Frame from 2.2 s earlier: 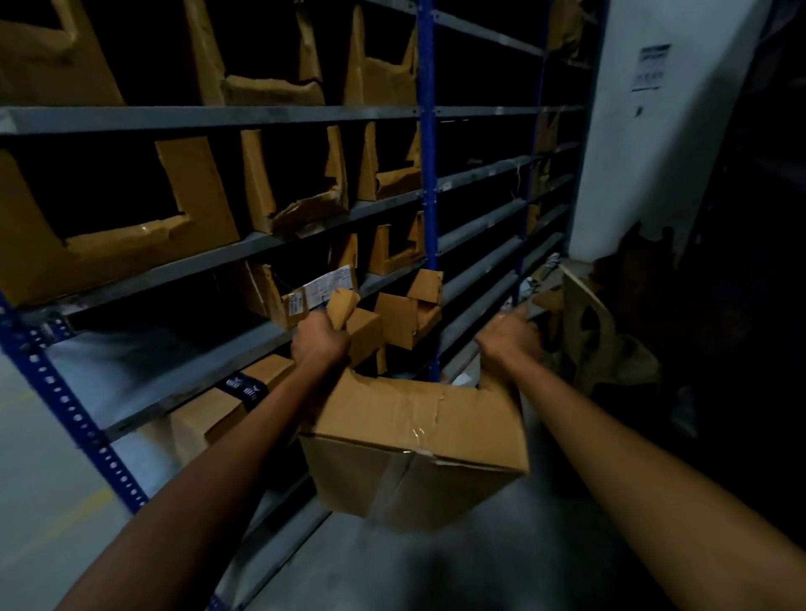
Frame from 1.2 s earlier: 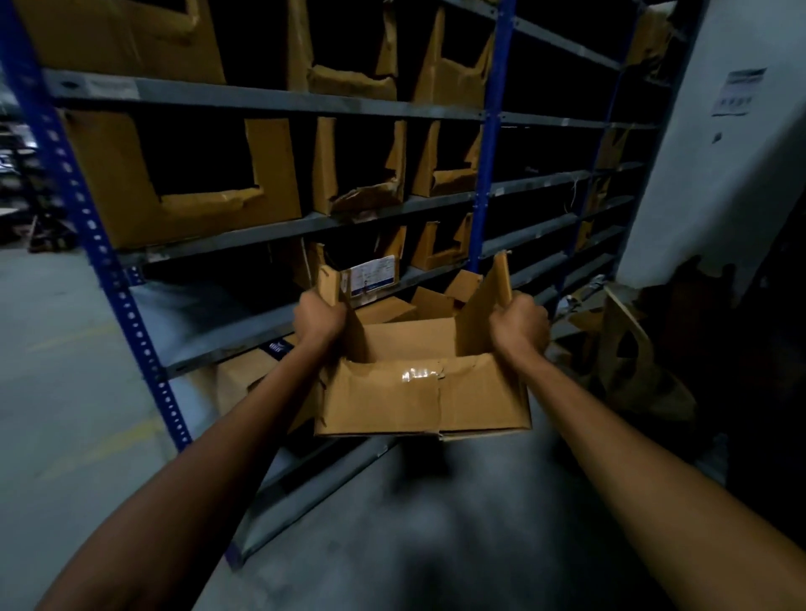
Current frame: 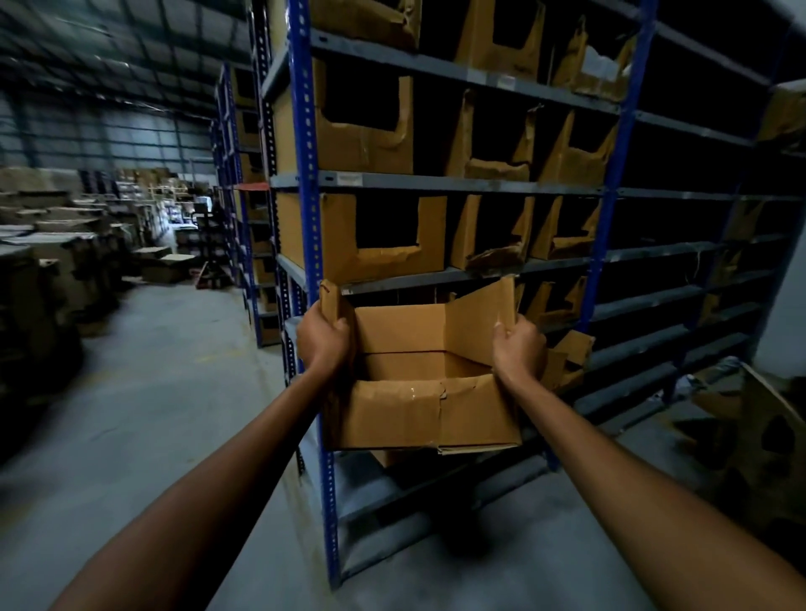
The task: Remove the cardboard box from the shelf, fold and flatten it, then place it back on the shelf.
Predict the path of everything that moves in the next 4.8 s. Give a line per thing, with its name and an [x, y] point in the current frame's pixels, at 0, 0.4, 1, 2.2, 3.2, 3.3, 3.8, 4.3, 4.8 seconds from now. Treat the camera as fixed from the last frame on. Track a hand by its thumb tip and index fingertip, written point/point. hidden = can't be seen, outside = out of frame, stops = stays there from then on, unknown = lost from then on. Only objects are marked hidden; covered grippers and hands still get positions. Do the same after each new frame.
open cardboard box with clear tape: [424, 373] [430, 365] [461, 359] [433, 355] [400, 335] [397, 338] [377, 345] [368, 347] [367, 346]
left hand: [340, 320]/[334, 307] [357, 327]/[354, 318] [404, 332]/[401, 325] [399, 351]/[389, 347] [392, 354]/[383, 340] [398, 363]/[388, 341] [368, 356]/[369, 355] [355, 352]/[352, 352] [356, 355]/[351, 353]
right hand: [502, 322]/[501, 322] [497, 318]/[498, 318] [521, 316]/[520, 316] [479, 346]/[484, 352] [435, 331]/[443, 313] [423, 341]/[427, 320] [405, 347]/[401, 350] [393, 343]/[387, 345] [390, 343]/[383, 343]

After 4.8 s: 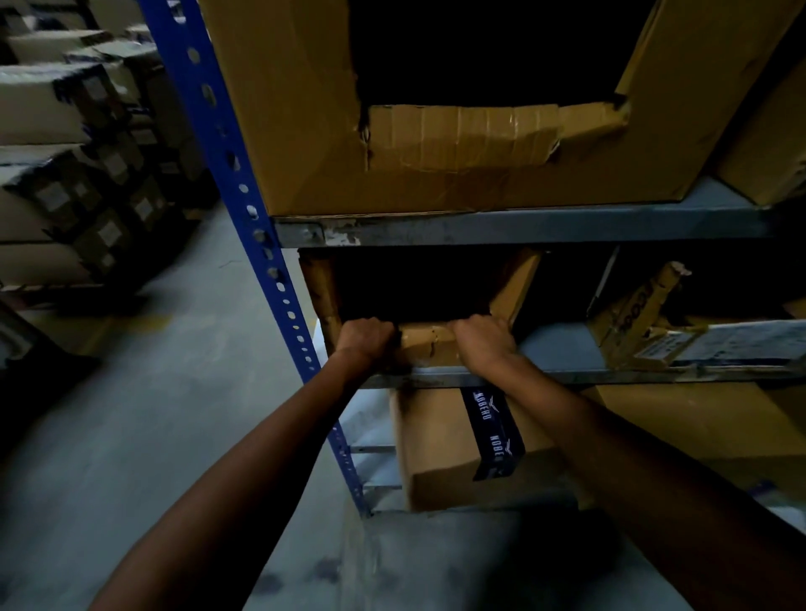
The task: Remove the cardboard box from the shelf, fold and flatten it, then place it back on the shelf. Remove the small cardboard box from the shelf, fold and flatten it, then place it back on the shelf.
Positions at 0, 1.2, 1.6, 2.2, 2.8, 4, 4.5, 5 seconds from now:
open cardboard box with clear tape: [422, 321] [424, 326] [418, 323] [399, 313] stops
small open cardboard box: outside outside outside outside outside outside outside [728, 402]
left hand: [389, 341]/[384, 333] [410, 362]/[388, 330] [419, 353]/[395, 321] [523, 386]/[497, 317] outside outside outside outside
right hand: [464, 337]/[452, 330] [465, 346]/[458, 337] [449, 358]/[444, 315] [555, 402]/[591, 321] outside outside outside outside

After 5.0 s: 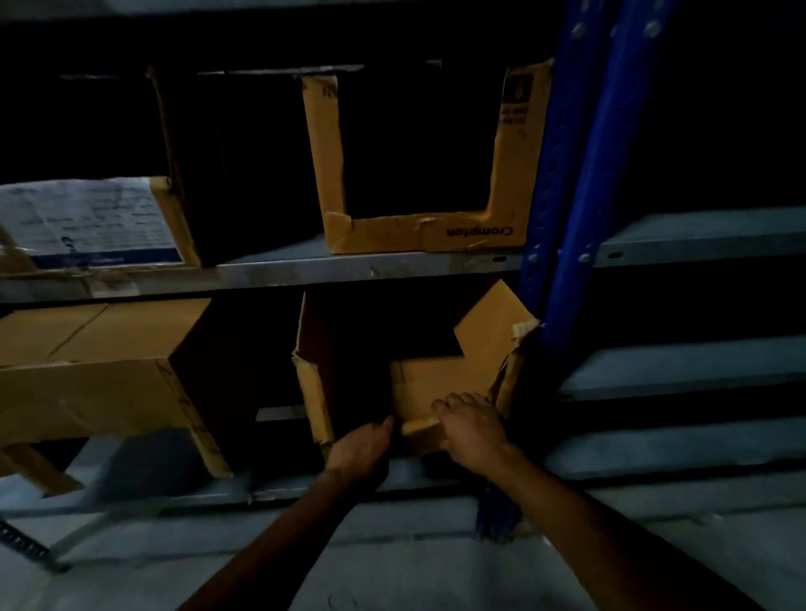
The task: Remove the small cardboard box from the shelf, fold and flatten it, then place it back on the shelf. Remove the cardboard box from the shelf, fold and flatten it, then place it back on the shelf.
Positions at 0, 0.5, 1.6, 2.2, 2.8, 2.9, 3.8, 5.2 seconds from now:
small open cardboard box: [413, 378] [407, 316] [410, 319] [407, 322] [411, 327] [412, 330] [415, 342] [428, 355]
long cardboard box with cut-out front: [107, 384] [107, 384] [107, 384] [107, 384] [107, 384] [107, 384] [107, 384] [103, 404]
left hand: [382, 444]/[389, 411] [388, 378]/[383, 365] [390, 380]/[387, 360] [395, 380]/[394, 358] [405, 378]/[397, 359] [403, 379]/[398, 358] [405, 400]/[396, 362] [48, 437]/outside
right hand: [445, 440]/[437, 407] [424, 388]/[426, 366] [422, 388]/[427, 371] [430, 384]/[433, 362] [434, 388]/[436, 366] [433, 391]/[435, 366] [431, 393]/[433, 352] [189, 450]/[221, 401]

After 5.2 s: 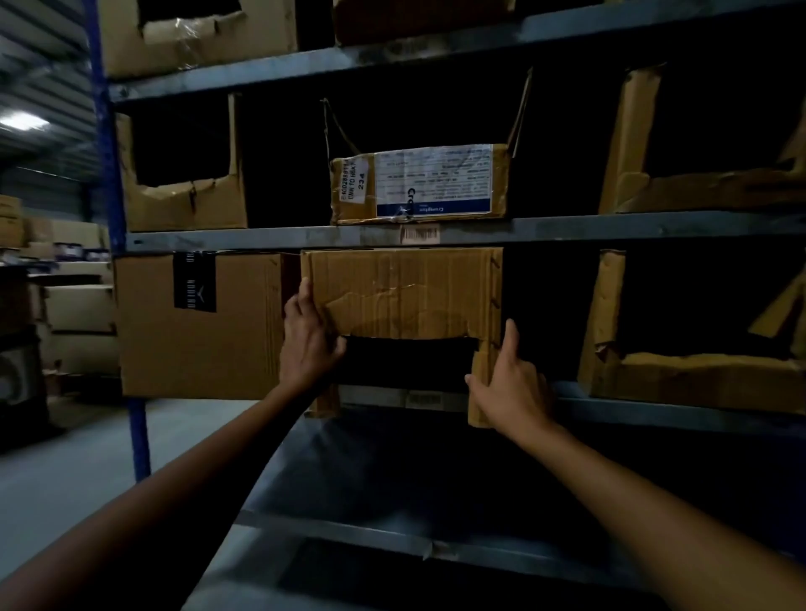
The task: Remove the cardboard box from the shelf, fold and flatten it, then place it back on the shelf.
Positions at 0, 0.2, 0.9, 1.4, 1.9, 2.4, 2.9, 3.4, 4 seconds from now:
long cardboard box with cut-out front: [401, 315] [402, 314] [398, 311] [458, 228] outside outside hidden hidden outside
left hand: [346, 337]/[306, 279] [334, 344]/[308, 323] [305, 366]/[286, 360] [256, 423]/[229, 375] unknown
right hand: [469, 373]/[517, 318] [475, 362]/[512, 337] [503, 393]/[516, 398] outside/[805, 454] outside unknown

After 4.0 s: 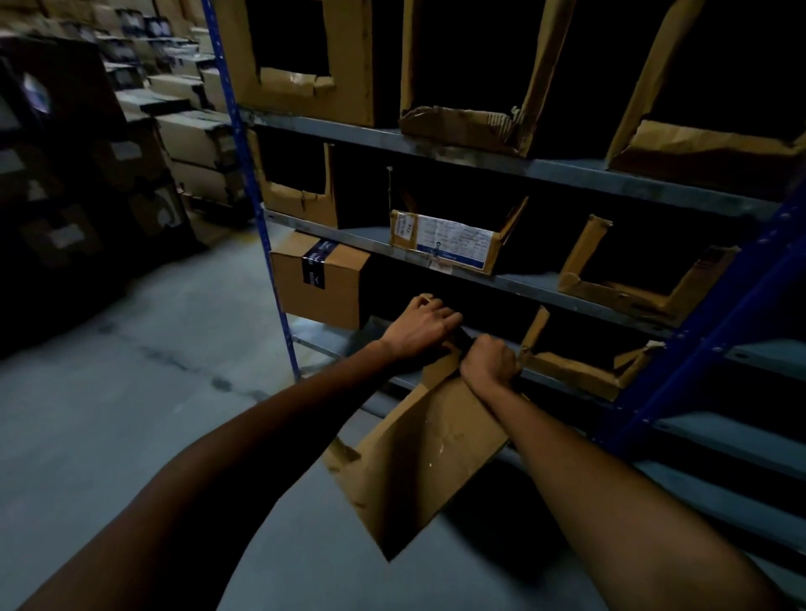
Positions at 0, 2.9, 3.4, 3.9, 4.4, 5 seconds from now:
long cardboard box with cut-out front: [416, 441] [414, 376] [419, 369] [428, 356] [427, 341] [429, 332]
left hand: [447, 349]/[453, 326] [334, 335]/[335, 347] [347, 340]/[351, 347] [372, 331]/[373, 341] [369, 325]/[371, 299] [379, 296]/[380, 298]
right hand: [474, 349]/[474, 353] [487, 375]/[492, 375] [483, 384]/[483, 388] [487, 363]/[483, 366] [452, 362]/[466, 349] [457, 338]/[464, 337]

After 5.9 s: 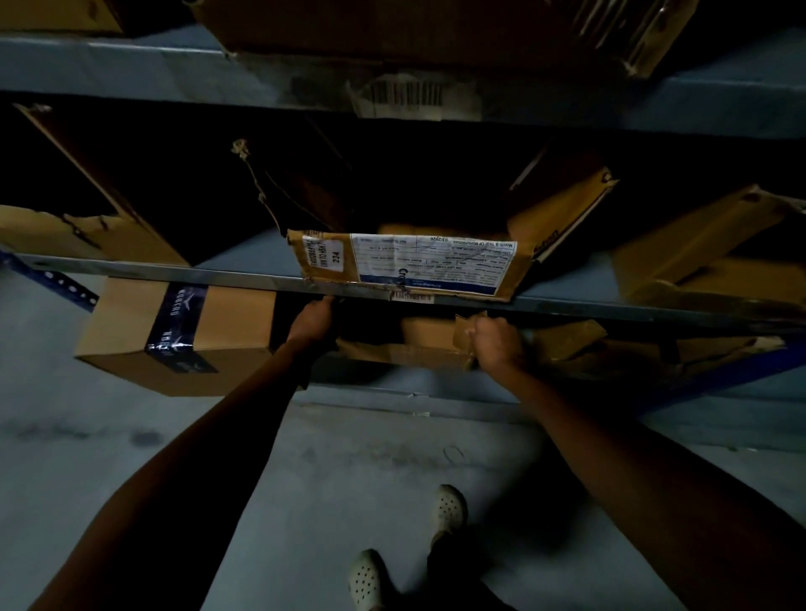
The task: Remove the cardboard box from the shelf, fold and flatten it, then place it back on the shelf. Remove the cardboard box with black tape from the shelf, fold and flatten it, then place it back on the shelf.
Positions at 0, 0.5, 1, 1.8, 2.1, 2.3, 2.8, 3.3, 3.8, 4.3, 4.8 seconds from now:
cardboard box with black tape: [180, 336] [180, 336] [180, 336] [180, 336] [180, 336] [180, 336] [203, 341] [213, 337] [194, 402] [154, 488] [15, 609]
left hand: [340, 306]/[341, 301] [342, 312]/[340, 293] [327, 369]/[324, 309] [105, 479]/[110, 476] outside/[58, 504] outside/[38, 482] [35, 373]/[54, 377] [23, 349]/[72, 349] [62, 543]/[97, 538] outside outside
right hand: [471, 329]/[475, 332] [479, 332]/[479, 325] [449, 378]/[467, 326] [309, 441]/[303, 373] [274, 440]/[288, 376] [256, 419]/[271, 365] [238, 348]/[282, 317] [241, 319]/[279, 325] [243, 445]/[293, 411] [227, 516]/[272, 470] outside/[63, 571]

